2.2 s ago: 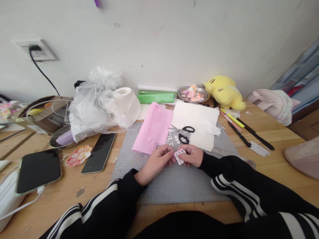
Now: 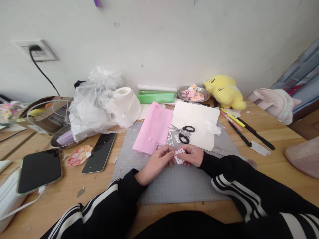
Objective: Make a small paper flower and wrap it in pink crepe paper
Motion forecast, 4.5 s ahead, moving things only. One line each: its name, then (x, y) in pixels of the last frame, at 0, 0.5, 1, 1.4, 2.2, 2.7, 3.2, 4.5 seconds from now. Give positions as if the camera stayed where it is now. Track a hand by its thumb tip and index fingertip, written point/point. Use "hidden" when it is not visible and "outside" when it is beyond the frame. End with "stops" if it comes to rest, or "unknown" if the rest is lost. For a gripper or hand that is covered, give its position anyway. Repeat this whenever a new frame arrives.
left hand: (176, 152)/(175, 157) (176, 152)/(174, 157) (178, 153)/(173, 156) (174, 152)/(174, 156) (177, 152)/(173, 156) (176, 152)/(174, 157) (176, 152)/(174, 155) (176, 152)/(172, 150)

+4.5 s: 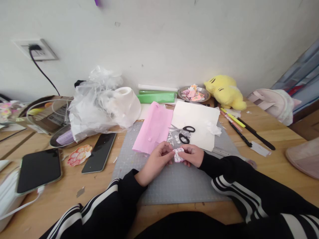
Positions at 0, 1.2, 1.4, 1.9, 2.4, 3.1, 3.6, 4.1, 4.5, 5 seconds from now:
left hand: (177, 152)/(172, 151) (174, 148)/(173, 154) (174, 148)/(173, 154) (175, 150)/(173, 156) stops

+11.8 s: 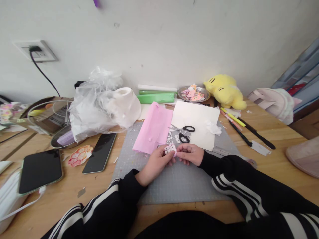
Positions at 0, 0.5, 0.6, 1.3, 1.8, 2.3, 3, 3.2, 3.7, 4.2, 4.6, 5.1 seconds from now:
left hand: (176, 151)/(175, 155) (176, 152)/(176, 159) (175, 151)/(175, 157) (176, 151)/(175, 157) (176, 152)/(176, 157) (177, 153)/(178, 158) (176, 152)/(177, 156) (176, 152)/(176, 156) (177, 152)/(178, 157) (178, 152)/(180, 160) (176, 151)/(177, 158) (179, 154)/(181, 161)

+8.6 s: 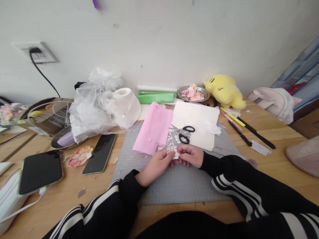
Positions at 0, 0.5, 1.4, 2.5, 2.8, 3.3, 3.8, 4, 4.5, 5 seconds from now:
left hand: (176, 151)/(180, 161) (178, 153)/(180, 162) (178, 154)/(178, 159) (178, 153)/(177, 159) (178, 154)/(177, 160) (180, 156)/(179, 162) (177, 152)/(176, 157) stops

